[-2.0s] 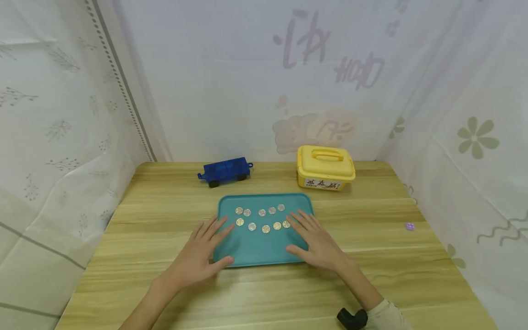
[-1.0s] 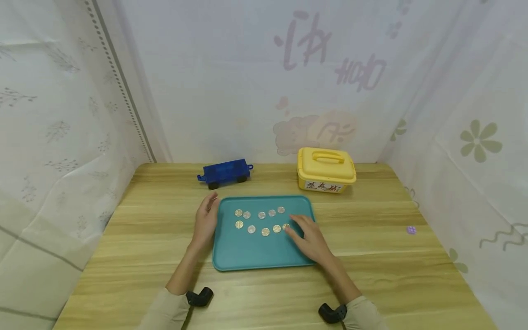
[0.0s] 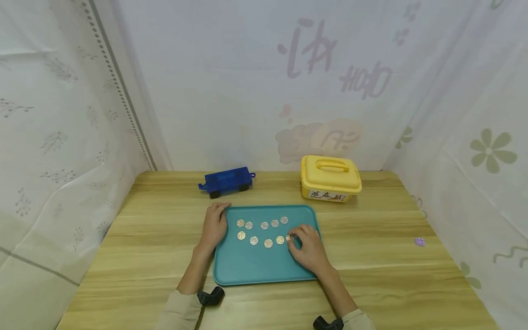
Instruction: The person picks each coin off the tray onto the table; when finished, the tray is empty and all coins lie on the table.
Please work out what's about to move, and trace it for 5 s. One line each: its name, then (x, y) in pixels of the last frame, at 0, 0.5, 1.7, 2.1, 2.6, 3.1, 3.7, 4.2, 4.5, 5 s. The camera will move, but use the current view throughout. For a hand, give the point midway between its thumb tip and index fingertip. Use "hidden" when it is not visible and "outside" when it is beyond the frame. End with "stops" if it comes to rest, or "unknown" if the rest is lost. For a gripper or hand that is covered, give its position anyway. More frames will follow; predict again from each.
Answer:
gold coin: (289, 238) (290, 237) (355, 213) (349, 216) stops
right hand: (283, 240) (283, 239) (354, 212) (346, 216) (345, 216) (337, 212) (294, 220) (277, 220) stops

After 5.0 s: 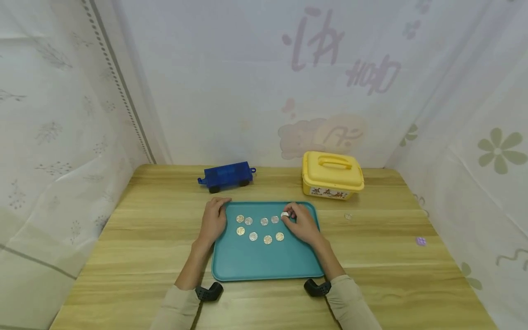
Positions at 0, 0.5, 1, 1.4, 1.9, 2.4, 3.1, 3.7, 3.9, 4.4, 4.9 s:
silver coin: (285, 214) (287, 212) (291, 207) (304, 204) (332, 209) (330, 211) stops
right hand: (278, 216) (278, 214) (283, 208) (299, 203) (325, 209) (325, 212) (323, 213) (326, 211) (321, 212) (288, 225) (272, 235)

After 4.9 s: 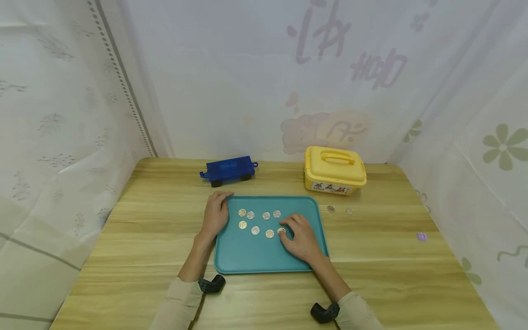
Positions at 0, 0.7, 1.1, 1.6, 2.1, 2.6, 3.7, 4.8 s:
gold coin: (281, 230) (281, 228) (281, 227) (281, 227) (300, 215) (353, 210) (362, 212) (360, 212)
right hand: (274, 230) (275, 229) (275, 228) (275, 227) (296, 215) (352, 209) (362, 214) (368, 211)

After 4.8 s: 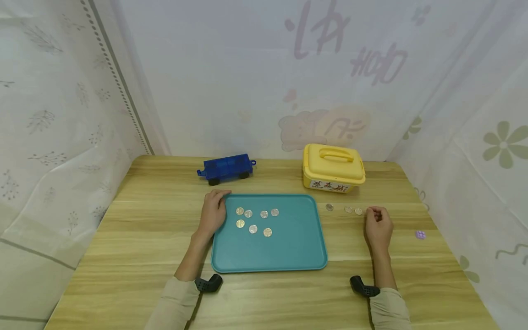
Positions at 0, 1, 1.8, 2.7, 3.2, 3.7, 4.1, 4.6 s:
gold coin: (267, 232) (267, 232) (267, 232) (268, 231) (269, 227) (277, 222) (317, 212) (356, 218)
right hand: (366, 210) (328, 215) (258, 232) (261, 234) (261, 231) (271, 223) (312, 211) (353, 217)

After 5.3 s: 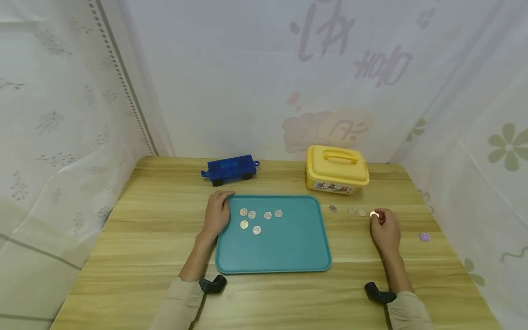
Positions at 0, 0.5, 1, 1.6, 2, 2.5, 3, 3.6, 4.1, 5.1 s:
silver coin: (257, 230) (257, 230) (257, 230) (257, 230) (257, 230) (257, 230) (256, 229) (257, 229) (257, 229) (340, 208)
right hand: (371, 214) (371, 215) (376, 214) (379, 214) (345, 211) (276, 225) (249, 230) (251, 231) (252, 230) (339, 206)

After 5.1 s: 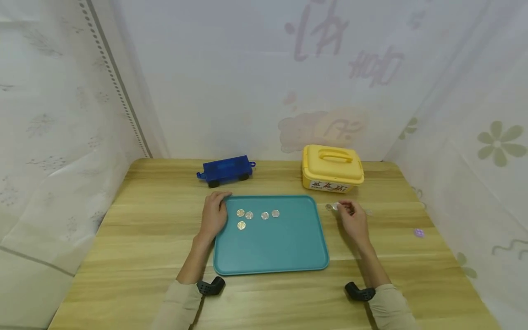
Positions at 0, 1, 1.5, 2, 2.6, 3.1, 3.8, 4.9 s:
silver coin: (337, 206) (379, 214) stops
silver coin: (276, 214) (276, 214) (276, 214) (276, 214) (276, 214) (274, 213) (279, 214) (329, 220)
right hand: (335, 205) (378, 215) (369, 210) (325, 207) (274, 213) (270, 215) (274, 214) (326, 218)

